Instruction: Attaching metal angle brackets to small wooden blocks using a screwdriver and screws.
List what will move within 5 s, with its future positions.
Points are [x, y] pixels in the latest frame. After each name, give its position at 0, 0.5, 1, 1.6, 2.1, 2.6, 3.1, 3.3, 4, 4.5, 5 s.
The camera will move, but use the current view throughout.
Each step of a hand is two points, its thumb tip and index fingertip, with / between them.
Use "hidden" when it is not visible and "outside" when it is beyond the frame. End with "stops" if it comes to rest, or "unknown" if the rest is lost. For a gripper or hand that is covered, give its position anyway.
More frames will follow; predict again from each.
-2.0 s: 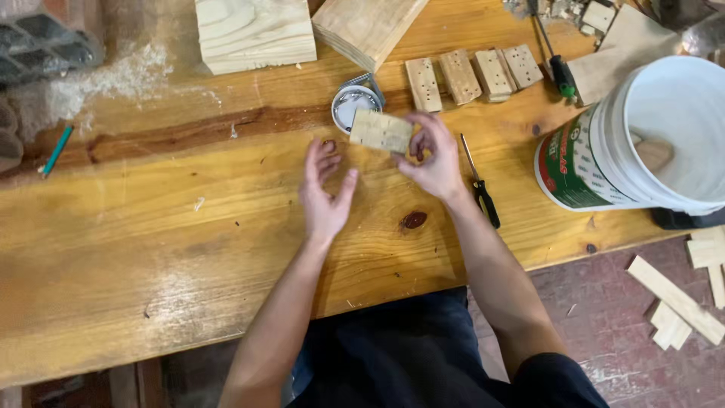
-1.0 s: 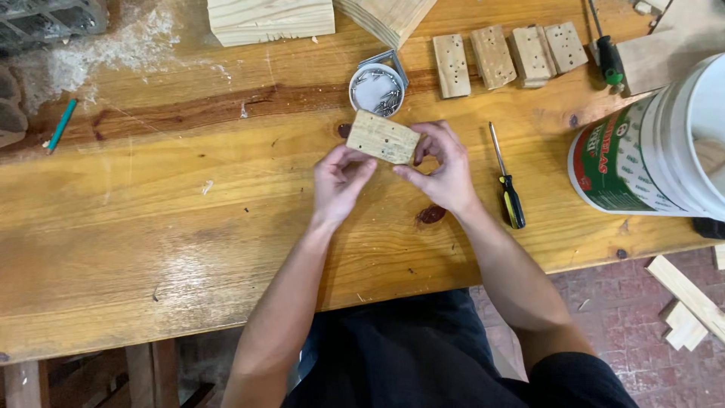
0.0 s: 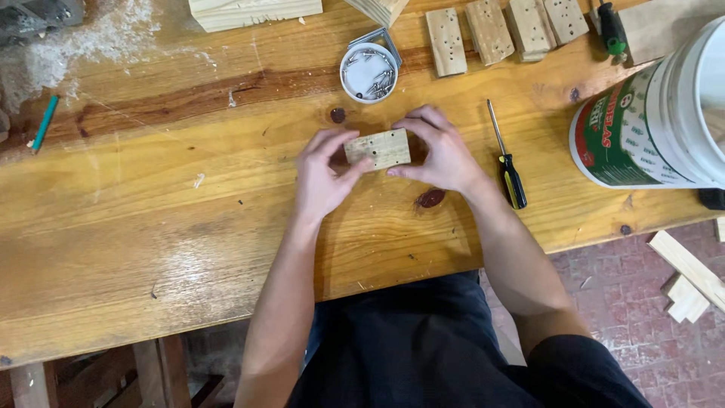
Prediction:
small wooden block with drilled holes: [377, 150] [374, 141] [442, 46] [443, 22] [446, 41] stops
metal angle bracket: [383, 32] [383, 32] [383, 32] [383, 32] [378, 36] [379, 71] [369, 88] [371, 89] stops
nested stack of metal angle brackets: [385, 28] [385, 28] [385, 28] [385, 28] [375, 36] [380, 68] [369, 86] [371, 87] stops
white lid holding screws: [368, 73] [368, 73] [368, 73] [368, 73] [366, 79] [339, 66] stops
left hand: [365, 155]/[353, 131] [388, 167]/[365, 132] [425, 119]/[414, 94] [386, 119]/[373, 104] [367, 107]/[365, 104] [333, 98]/[329, 87] [368, 129]/[355, 108] [360, 124]/[357, 110] [365, 118]/[361, 106] [363, 123]/[357, 115] [359, 123]/[354, 117]
right hand: [393, 173]/[393, 127] [389, 163]/[400, 104] [458, 39]/[461, 48] [447, 32]/[434, 40] [390, 41]/[396, 50] [394, 70]/[383, 79] [375, 95]/[375, 91] [384, 107]/[383, 94] [400, 107]/[397, 100] stops

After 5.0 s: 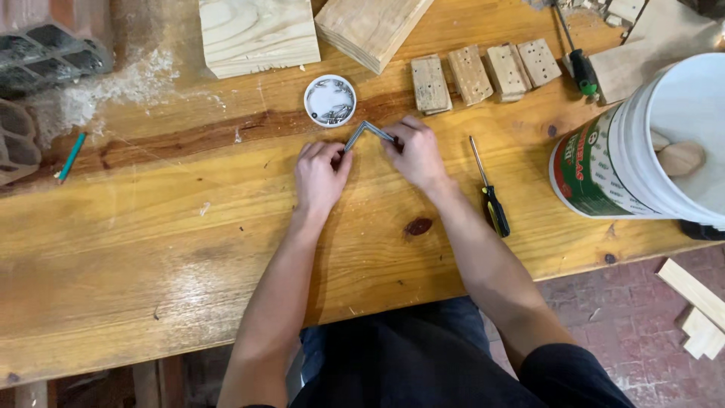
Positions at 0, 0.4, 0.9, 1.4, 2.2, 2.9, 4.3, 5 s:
small wooden block with drilled holes: [429, 83] [429, 83] [429, 83] [429, 83] [429, 83] [429, 79] [372, 209] [369, 210]
metal angle bracket: [365, 125] [365, 126] [363, 124] [363, 160] [366, 170] [372, 172] [364, 170] [350, 160]
left hand: [349, 155]/[345, 149] [349, 156]/[345, 153] [348, 156]/[342, 158] [348, 182]/[343, 187] [356, 191]/[343, 194] [375, 170]/[365, 187] [335, 174]/[332, 183] [338, 174]/[338, 177]
right hand: [384, 143]/[381, 134] [384, 146]/[383, 135] [388, 148]/[386, 136] [390, 171]/[387, 165] [389, 183]/[391, 177] [407, 103]/[445, 82] [391, 223]/[374, 191] [385, 226]/[375, 196]

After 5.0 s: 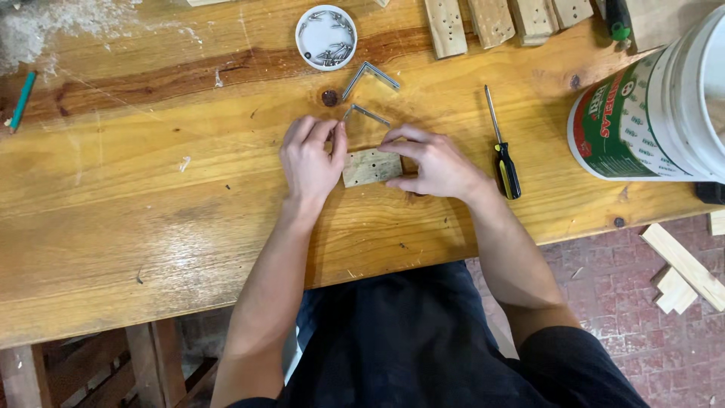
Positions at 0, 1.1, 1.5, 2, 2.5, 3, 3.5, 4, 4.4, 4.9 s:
small wooden block with drilled holes: [373, 167] [370, 167] [377, 159] [376, 148] [378, 144] [366, 133] [367, 130] [361, 148] [354, 156] [371, 146]
metal angle bracket: [355, 108] [362, 148] [371, 125] [373, 127] [373, 132] [381, 127] [369, 137] [371, 135] [374, 132] [380, 128]
left hand: [340, 124]/[339, 129] [347, 168]/[345, 147] [361, 169]/[351, 155] [361, 143]/[354, 123] [367, 146]/[360, 122] [356, 144]/[354, 147] [365, 153]/[348, 104] [351, 134]/[348, 110] [339, 139]/[343, 137] [339, 143]/[349, 131]
right hand: [391, 185]/[382, 150] [382, 151]/[377, 146] [397, 130]/[391, 126] [398, 128]/[395, 124] [397, 130]/[396, 127] [408, 123]/[409, 120] [396, 137]/[394, 136] [399, 134]/[397, 132] [401, 129]/[398, 129] [409, 121]/[407, 122]

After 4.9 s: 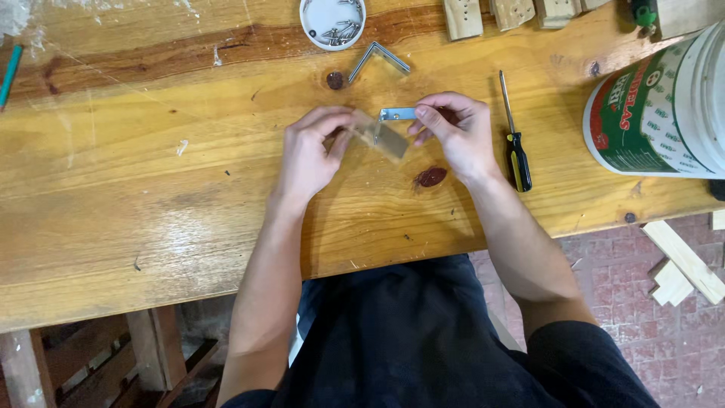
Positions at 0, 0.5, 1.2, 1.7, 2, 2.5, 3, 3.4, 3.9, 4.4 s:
metal angle bracket: [387, 114] [399, 104] [377, 126] [371, 124] [371, 126] [372, 130] [376, 117] [410, 113] [415, 112] [400, 120]
left hand: [344, 130]/[356, 118] [365, 134]/[368, 117] [362, 143]/[368, 123] [359, 135]/[356, 122] [358, 137]/[355, 122] [371, 160]/[361, 123] [354, 139]/[368, 121] [387, 147]/[376, 122] [397, 173]/[380, 122] [374, 173]/[379, 119]
right hand: [418, 108]/[416, 109] [433, 100]/[432, 101] [404, 119]/[402, 113] [398, 123]/[394, 113] [401, 125]/[393, 116] [395, 138]/[393, 122] [412, 123]/[410, 117] [435, 97]/[433, 95] [440, 93]/[438, 96] [416, 109]/[417, 107]

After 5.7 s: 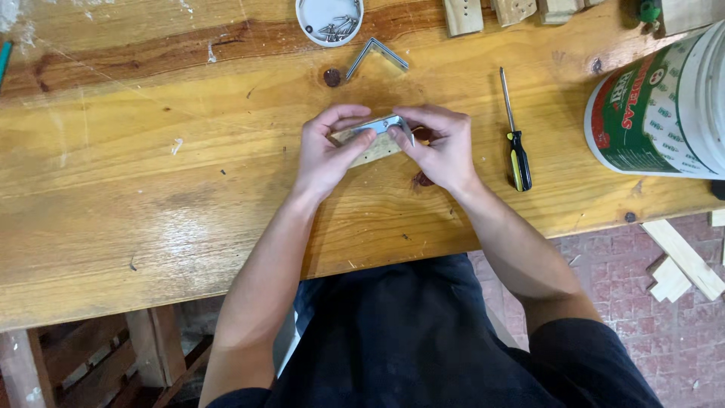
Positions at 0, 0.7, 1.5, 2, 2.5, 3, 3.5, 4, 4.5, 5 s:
small wooden block with drilled holes: [372, 145] [372, 147] [371, 148] [352, 130] [347, 119] [344, 122] [347, 124] [367, 143] [359, 144] [360, 143]
metal angle bracket: [393, 120] [392, 123] [391, 125] [365, 104] [360, 100] [357, 99] [358, 100] [385, 120] [384, 124] [399, 128]
small metal screw: hidden hidden hidden hidden hidden hidden hidden [387, 107] [368, 118] [367, 113]
left hand: [375, 135]/[369, 110] [377, 136]/[376, 118] [379, 133]/[377, 123] [353, 115]/[352, 106] [346, 112]/[345, 101] [344, 112]/[343, 101] [344, 111]/[343, 102] [368, 130]/[370, 118] stops
right hand: [393, 129]/[393, 110] [391, 129]/[391, 112] [389, 130]/[390, 110] [406, 108]/[397, 83] [331, 21]/[324, 19] [347, 28]/[340, 18] [337, 15]/[336, 19] [389, 110]/[391, 94] [376, 116]/[369, 108] [370, 121]/[371, 122]

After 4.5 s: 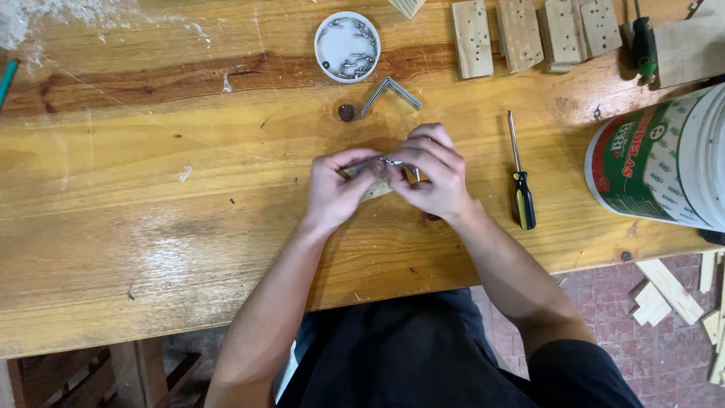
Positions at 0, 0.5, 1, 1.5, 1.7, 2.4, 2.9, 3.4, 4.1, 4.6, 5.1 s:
small wooden block with drilled holes: [374, 182] [375, 182] [376, 177] [386, 168] [403, 169] [423, 158] [368, 163] stops
metal angle bracket: [399, 164] [414, 169] [419, 169] [404, 150] [421, 152] [445, 146] [390, 147] stops
black and yellow screwdriver: [519, 175] [519, 175] [519, 175] [519, 175] [519, 175] [523, 179] [447, 229] [433, 213] stops
small metal screw: [386, 161] [387, 158] [389, 156] [397, 155] [407, 154] [437, 152] [384, 158] stops
left hand: [385, 168]/[386, 156] [383, 166]/[385, 154] [385, 164]/[386, 153] [386, 165]/[390, 153] [403, 167]/[405, 154] [425, 156]/[427, 142] [368, 162]/[369, 151] [373, 159]/[373, 149] stops
right hand: [394, 159]/[389, 153] [389, 165]/[390, 166] [388, 161]/[391, 162] [414, 188]/[431, 149] [480, 198]/[498, 182] [523, 200]/[540, 185] [450, 244]/[457, 215] [435, 223]/[438, 207] [434, 220]/[438, 211] stops

